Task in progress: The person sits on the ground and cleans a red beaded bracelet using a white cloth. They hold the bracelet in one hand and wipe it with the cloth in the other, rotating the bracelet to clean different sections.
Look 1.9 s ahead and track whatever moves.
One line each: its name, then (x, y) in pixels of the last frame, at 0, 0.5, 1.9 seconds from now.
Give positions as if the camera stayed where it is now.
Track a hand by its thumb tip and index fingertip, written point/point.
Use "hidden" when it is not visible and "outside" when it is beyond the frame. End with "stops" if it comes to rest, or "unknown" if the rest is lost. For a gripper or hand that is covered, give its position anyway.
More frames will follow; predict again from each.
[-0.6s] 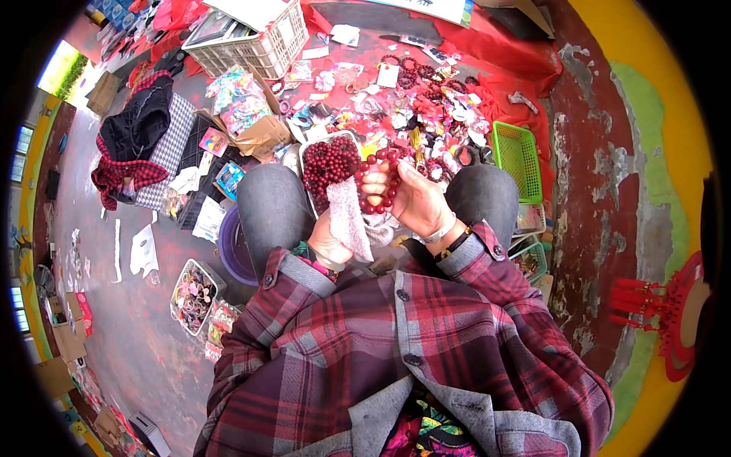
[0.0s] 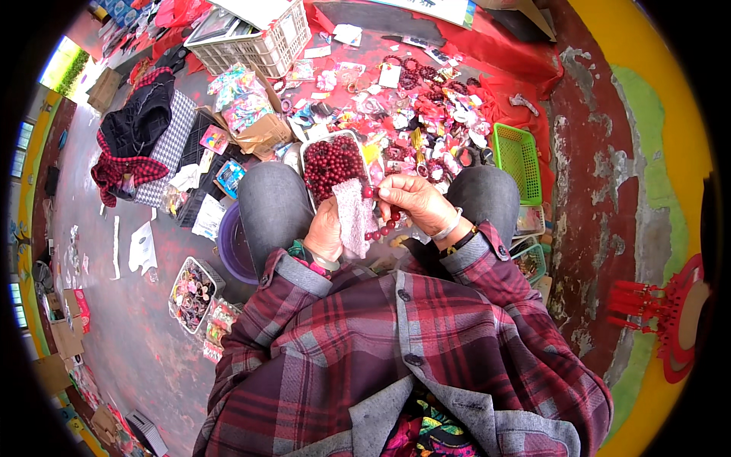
right hand: (385, 188)/(381, 202) (384, 189)/(383, 199) (394, 173)/(387, 179)

